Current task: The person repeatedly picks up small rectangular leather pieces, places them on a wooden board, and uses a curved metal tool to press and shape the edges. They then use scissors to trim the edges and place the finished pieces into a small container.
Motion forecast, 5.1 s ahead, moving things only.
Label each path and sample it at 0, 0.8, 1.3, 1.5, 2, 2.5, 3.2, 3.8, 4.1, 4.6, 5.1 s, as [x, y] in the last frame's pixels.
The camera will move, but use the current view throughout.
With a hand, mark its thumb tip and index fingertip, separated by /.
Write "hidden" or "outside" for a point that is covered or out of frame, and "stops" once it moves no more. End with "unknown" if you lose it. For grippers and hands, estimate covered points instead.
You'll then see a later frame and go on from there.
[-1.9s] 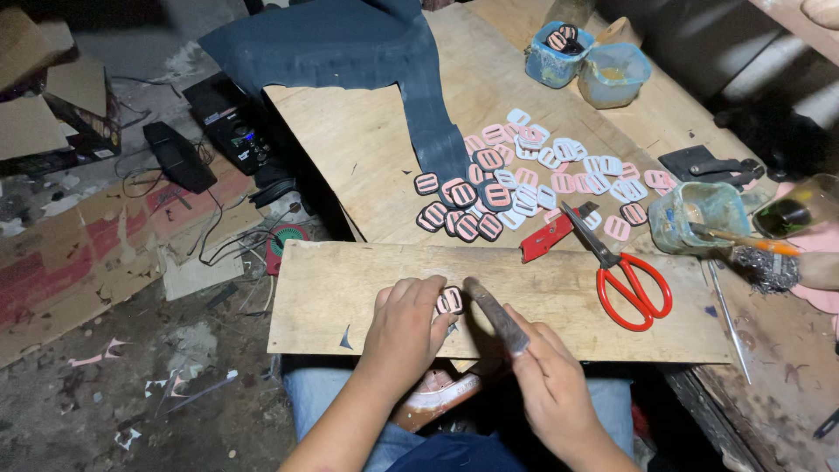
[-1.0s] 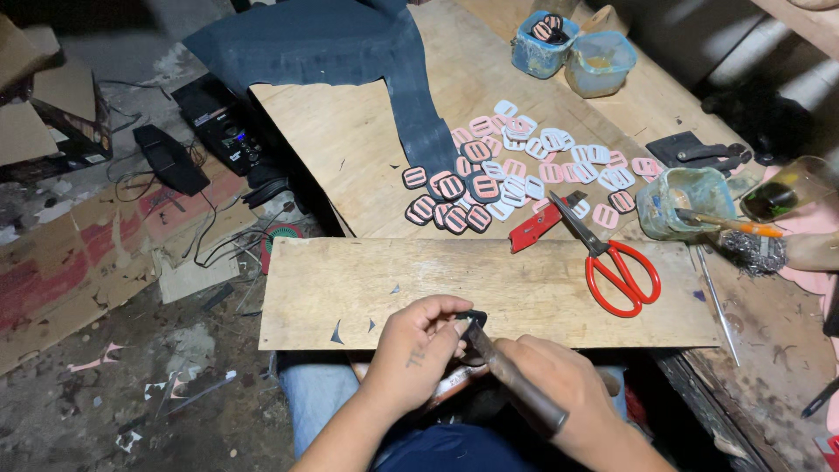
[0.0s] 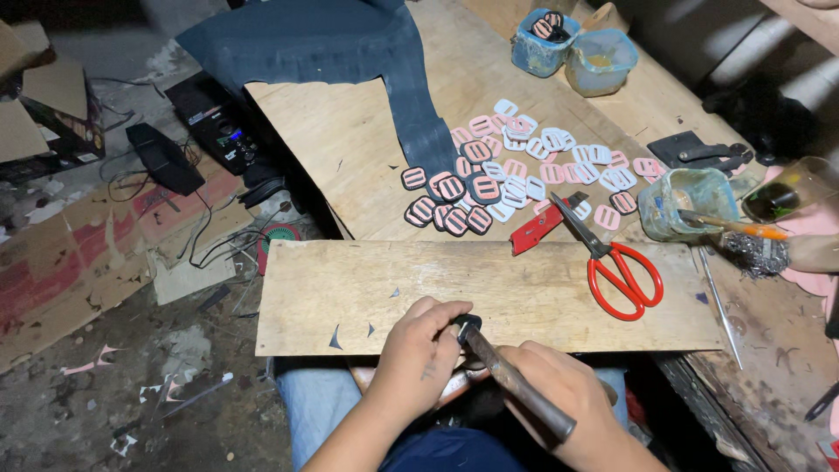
hammer with curved metal head and wooden handle: [527, 378] [527, 389] [521, 381] [530, 377] [515, 322] [525, 323] [512, 327] [507, 321] stops
pink buckle covered in dark leather: [467, 326] [452, 334] [468, 335] [457, 305] stops
left hand: [450, 335]/[466, 313] [450, 339]/[457, 325] [449, 334]/[466, 314] [444, 325]/[450, 311] [448, 329]/[449, 313] [447, 327]/[448, 320] [448, 327]/[448, 319] [448, 329]/[448, 318] [448, 330]/[447, 321] [450, 328]/[450, 322] [447, 325]/[442, 323]
right hand: [503, 394]/[495, 358] [496, 403]/[491, 362] [491, 393]/[490, 356] [503, 379]/[505, 348] [490, 328]/[488, 289] [508, 341]/[488, 293] [492, 332]/[482, 290] [482, 325]/[475, 285] [479, 320]/[477, 288] [466, 319]/[465, 289] [475, 322]/[472, 296]

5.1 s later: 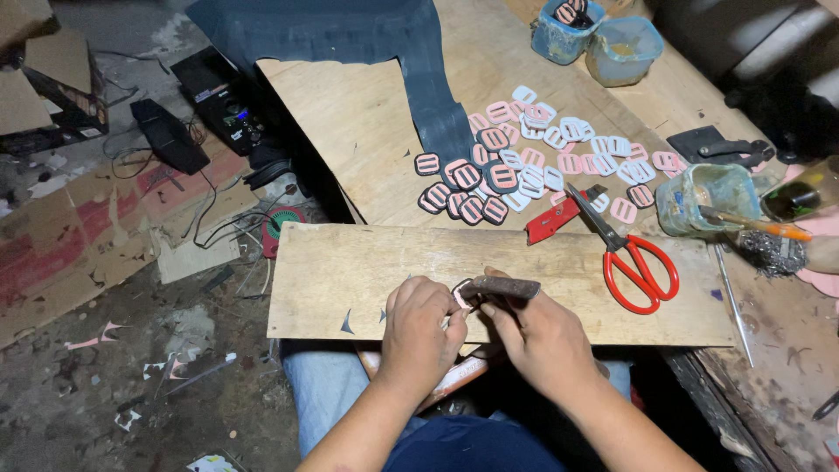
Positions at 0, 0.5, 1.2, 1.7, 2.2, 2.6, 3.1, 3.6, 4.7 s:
hammer with curved metal head and wooden handle: [516, 307] [519, 315] [571, 309] stops
red-handled scissors: [623, 249] [623, 249] [623, 249] [623, 249] [623, 249] [623, 249] [623, 249] [623, 249] [522, 368]
pink buckle covered in dark leather: [465, 295] [466, 294] [471, 291] [512, 258] [565, 97] [571, 13] stops
pink buckle covered in dark leather: [494, 210] [494, 210] [494, 210] [494, 210] [494, 210] [494, 210] [493, 211] [491, 271] [458, 287]
left hand: [460, 314]/[455, 312] [467, 314]/[455, 299] [456, 287]/[463, 295] [481, 254]/[470, 257] [482, 266]/[467, 263] [482, 271]/[468, 268] [483, 264]/[466, 259] [489, 282]/[490, 250] [447, 282]/[445, 270]
right hand: [488, 312]/[487, 286] [497, 322]/[494, 289] [531, 311]/[527, 278] [523, 260]/[523, 242] [569, 69]/[570, 70] [555, 37]/[553, 46] [484, 228]/[504, 203] [500, 278]/[502, 274] [532, 385]/[508, 380]

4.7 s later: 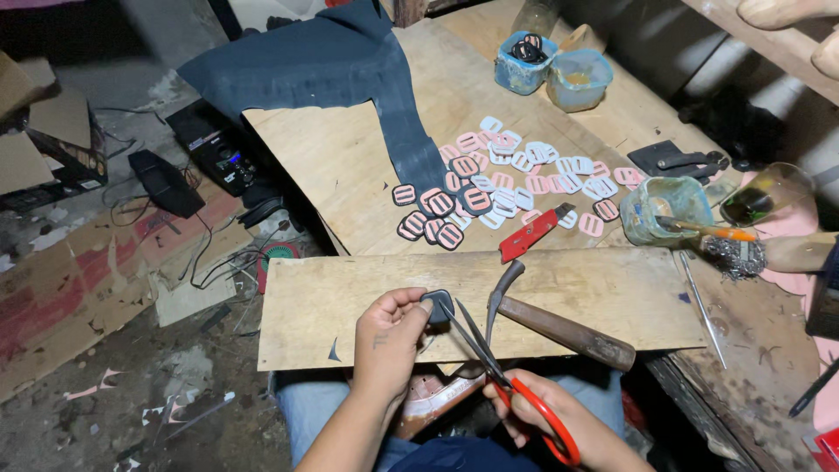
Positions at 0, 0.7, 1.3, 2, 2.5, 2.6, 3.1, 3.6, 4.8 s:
red-handled scissors: [505, 383] [506, 393] [508, 397] [506, 399] [505, 395] [506, 394] [507, 399] [502, 393] [501, 390]
pink buckle covered in dark leather: [437, 308] [436, 316] [436, 320] [437, 319] [440, 316] [438, 318] [433, 323] [427, 319] [431, 328]
left hand: [427, 304]/[425, 292] [421, 312]/[430, 303] [423, 314]/[433, 306] [418, 309]/[429, 316] [420, 310]/[437, 316] [419, 309]/[439, 317] [417, 310]/[431, 321] [420, 322]/[425, 312] [419, 327]/[424, 316]
right hand: [513, 398]/[492, 396] [516, 408]/[495, 411] [504, 412]/[505, 419] [508, 412]/[494, 418] [521, 402]/[496, 420] [508, 405]/[497, 417] [503, 414]/[513, 426] [498, 422]/[511, 396] [506, 419]/[510, 389]

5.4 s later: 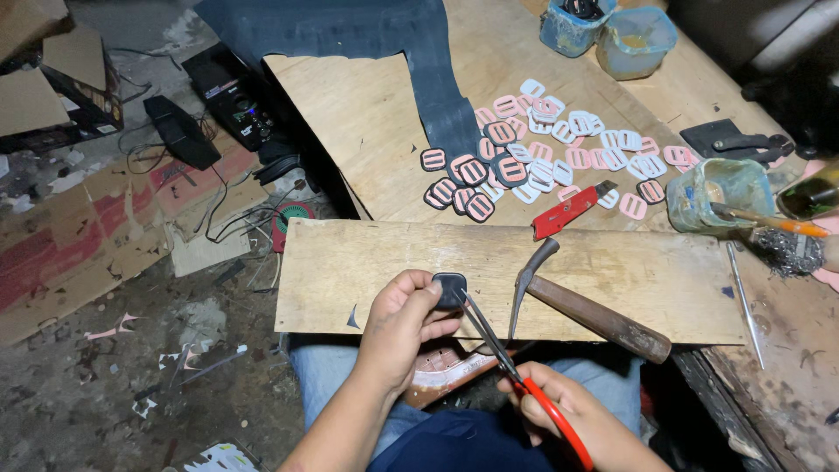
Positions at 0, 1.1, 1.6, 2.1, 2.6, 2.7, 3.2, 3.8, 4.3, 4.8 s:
red-handled scissors: [522, 379] [507, 376] [509, 377] [512, 378] [513, 378] [511, 378] [501, 371] [504, 373] [549, 343] [620, 247]
pink buckle covered in dark leather: [448, 290] [453, 289] [452, 289] [449, 298] [445, 283] [444, 284] [447, 288] [448, 287] [436, 284] [464, 307]
left hand: [438, 287]/[442, 287] [437, 287]/[448, 296] [437, 285]/[446, 289] [436, 287]/[448, 298] [437, 291]/[437, 272] [438, 293]/[440, 273] [444, 292]/[439, 290] [442, 292]/[435, 293] [429, 288]/[427, 277] [462, 313]/[459, 293]
right hand: [520, 402]/[504, 393] [508, 388]/[494, 395] [508, 389]/[495, 395] [507, 396]/[508, 402] [506, 397]/[509, 403] [502, 400]/[510, 401] [492, 398]/[495, 384] [504, 389]/[493, 389] [543, 372]/[568, 348] [625, 272]/[634, 254]

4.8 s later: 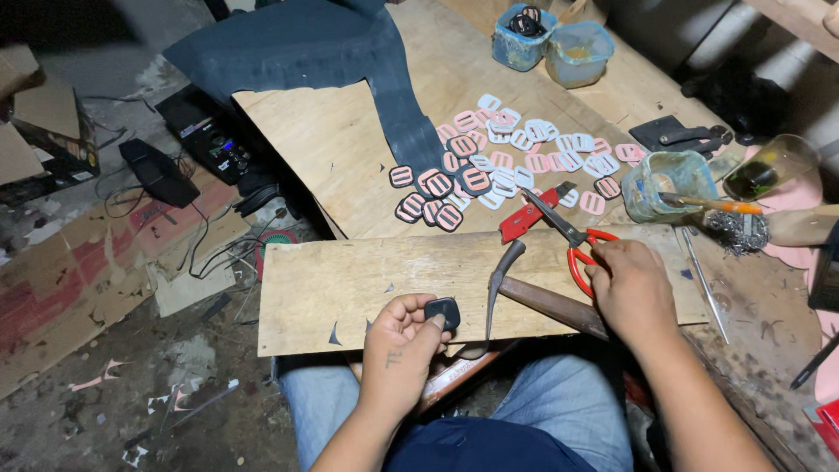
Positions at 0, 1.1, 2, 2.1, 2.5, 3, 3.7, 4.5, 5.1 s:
hammer with curved metal head and wooden handle: [551, 304] [551, 304] [551, 304] [551, 304] [551, 304] [551, 304] [549, 303] [484, 306] [471, 309]
pink buckle covered in dark leather: [442, 313] [472, 338] [473, 335] [475, 334] [465, 337] [467, 340] [434, 295] stops
left hand: [439, 320]/[436, 301] [471, 348]/[473, 319] [465, 338]/[471, 335] [466, 342]/[471, 337] [466, 344]/[465, 319] [466, 348]/[464, 320] [430, 319]/[434, 301] [433, 311]/[422, 287] [437, 313]/[418, 282]
right hand: [589, 265]/[595, 247] [492, 353]/[483, 342] [492, 336]/[491, 324] [490, 337]/[489, 328] [490, 350]/[487, 342] [488, 353]/[478, 335] [528, 313]/[542, 284] [488, 320]/[483, 302] [476, 327]/[480, 324]

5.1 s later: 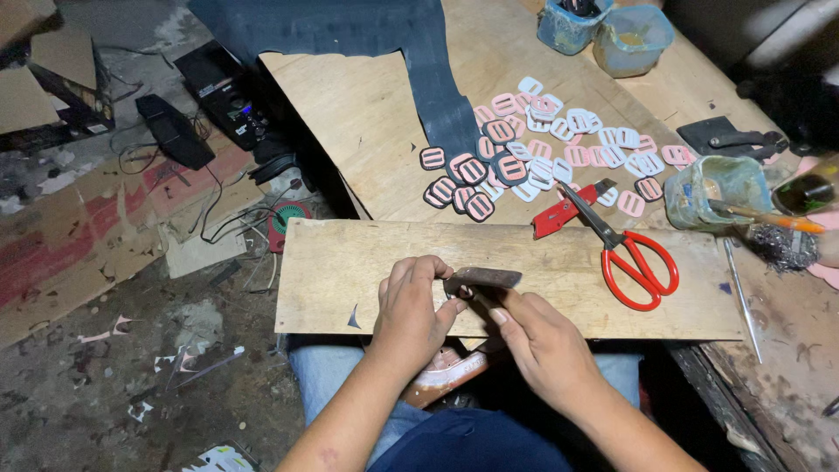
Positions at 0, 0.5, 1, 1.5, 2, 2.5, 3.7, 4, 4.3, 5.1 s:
hammer with curved metal head and wooden handle: [498, 304] [571, 325] [544, 363] [547, 368] [533, 369] [549, 371] [536, 374] [539, 371] [542, 382] [516, 318]
pink buckle covered in dark leather: [454, 288] [457, 285] [470, 301] [477, 307] [478, 309] [483, 314] [480, 322] [485, 324] [478, 314] [463, 296]
left hand: [461, 305]/[444, 272] [446, 286]/[450, 270] [469, 301]/[469, 281] [467, 304]/[479, 285] [466, 308]/[473, 291] [471, 313]/[486, 297] [467, 325]/[481, 310] [471, 327]/[487, 312] [465, 314]/[471, 289] [460, 318]/[455, 306]
right hand: [502, 324]/[505, 320] [549, 344]/[554, 309] [516, 375]/[517, 342] [521, 375]/[520, 343] [505, 385]/[504, 354] [525, 378]/[522, 348] [509, 384]/[510, 351] [512, 376]/[512, 343] [508, 385]/[512, 359] [505, 329]/[490, 286]

